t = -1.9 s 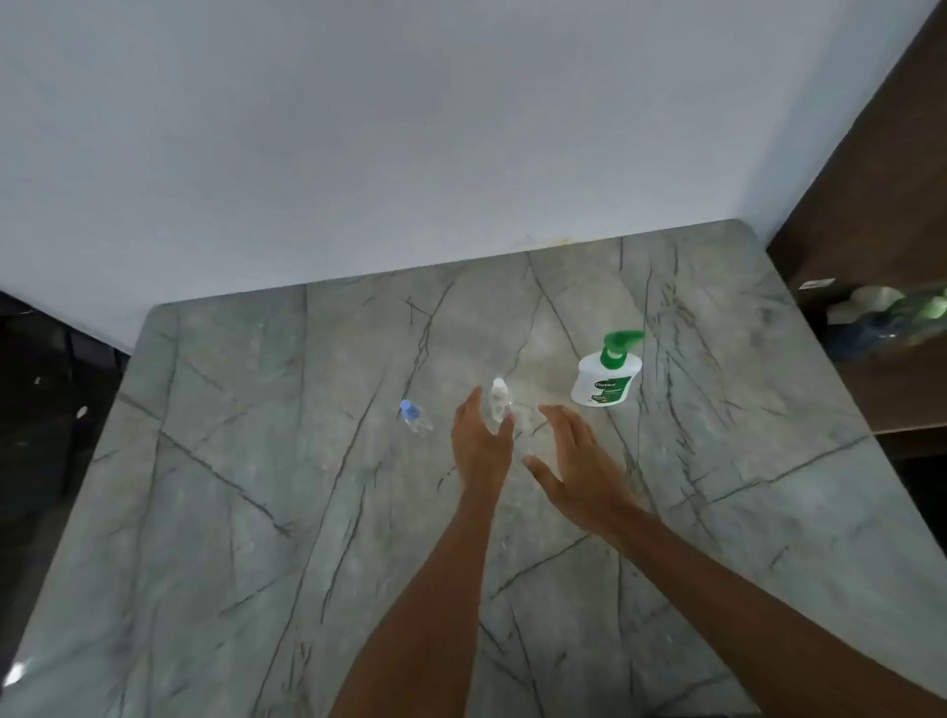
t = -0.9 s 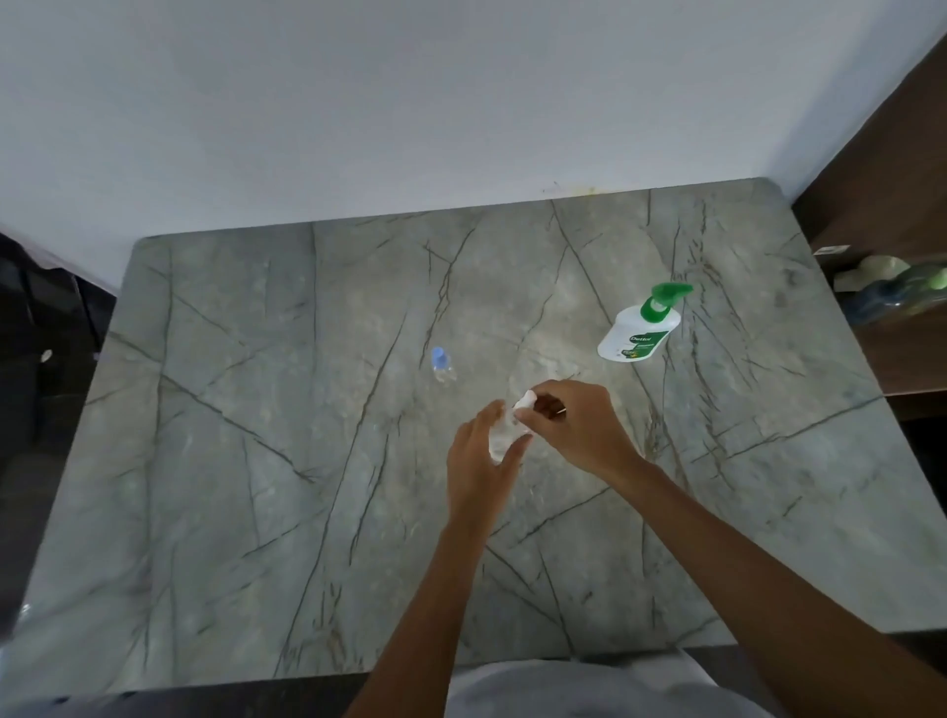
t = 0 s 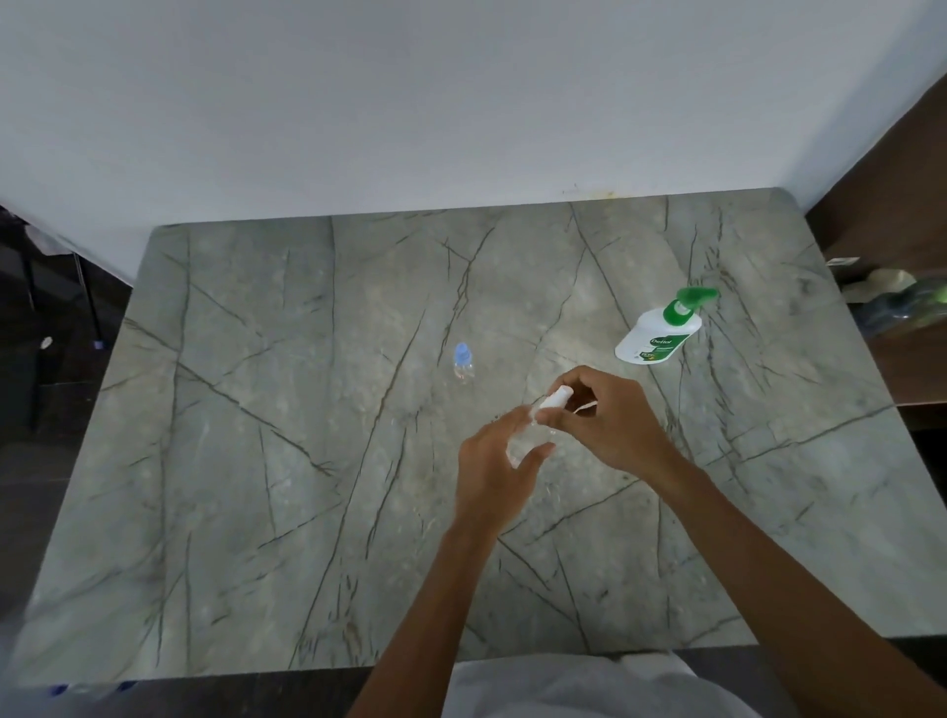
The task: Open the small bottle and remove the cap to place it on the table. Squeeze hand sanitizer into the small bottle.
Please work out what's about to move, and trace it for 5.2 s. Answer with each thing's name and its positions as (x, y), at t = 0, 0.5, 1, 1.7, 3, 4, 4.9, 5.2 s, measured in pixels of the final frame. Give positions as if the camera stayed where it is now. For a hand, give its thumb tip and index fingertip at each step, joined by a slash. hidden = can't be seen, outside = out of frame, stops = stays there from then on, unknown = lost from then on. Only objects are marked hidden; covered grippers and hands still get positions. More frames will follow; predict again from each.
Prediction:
small clear plastic bottle: (528, 438) (532, 438) (534, 443) (522, 444) (473, 452) (530, 454) (563, 461) (561, 467)
white spray cap with tube: (556, 400) (560, 398) (563, 407) (555, 409) (499, 362) stops
white sanitizer bottle with green pump: (660, 335) (660, 335) (660, 335) (660, 335) (660, 335) (660, 335) (649, 336) (642, 351)
left hand: (554, 441)/(529, 404) (560, 440)/(537, 405) (561, 448)/(533, 409) (548, 447)/(522, 410) (496, 455)/(474, 427) (554, 463)/(534, 433) (588, 463)/(568, 435) (585, 471)/(565, 443)
right hand: (537, 414)/(549, 394) (554, 411)/(552, 386) (549, 428)/(548, 391) (540, 427)/(541, 409) (502, 369)/(495, 352) (639, 394)/(662, 379) (632, 324)/(658, 313) (632, 341)/(640, 313)

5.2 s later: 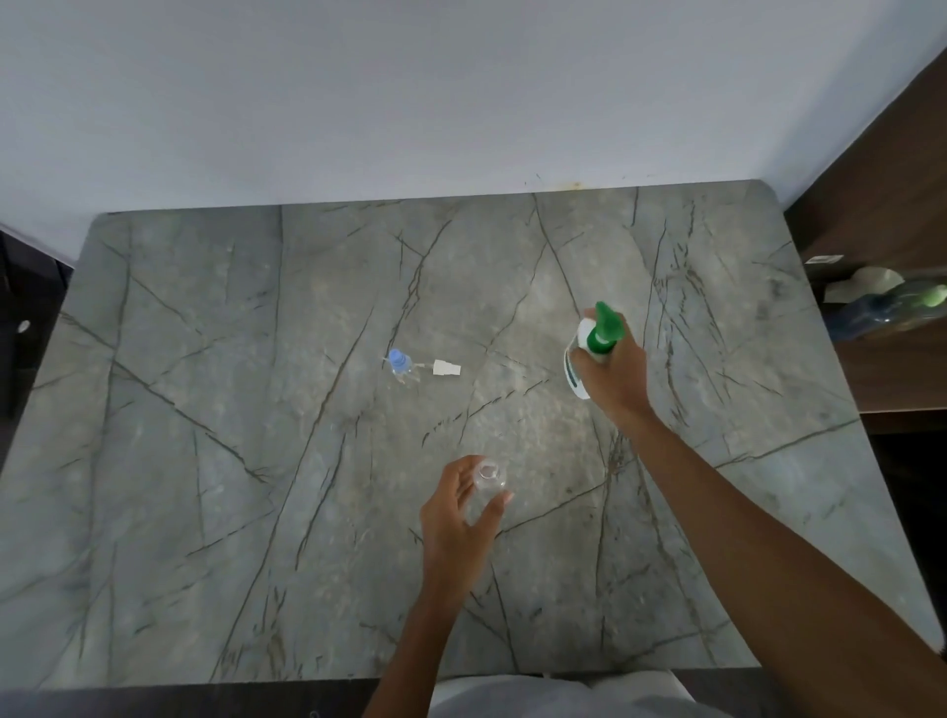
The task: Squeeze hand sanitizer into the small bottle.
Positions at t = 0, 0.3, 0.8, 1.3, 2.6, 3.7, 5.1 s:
small clear plastic bottle: (485, 487) (478, 490) (476, 498) (474, 485) (456, 502) (455, 498) (454, 511)
white sanitizer bottle with green pump: (589, 360) (582, 417) (595, 423) (594, 538) (577, 551) (579, 546) (584, 556)
left hand: (511, 492)/(491, 462) (502, 499)/(481, 467) (502, 509)/(477, 475) (500, 491)/(474, 447) (491, 508)/(469, 457) (490, 502)/(463, 451) (487, 516)/(462, 463)
right hand: (574, 351)/(584, 320) (560, 422)/(588, 372) (583, 421)/(631, 377) (544, 523)/(553, 434) (500, 535)/(493, 442) (501, 532)/(494, 447) (509, 544)/(496, 469)

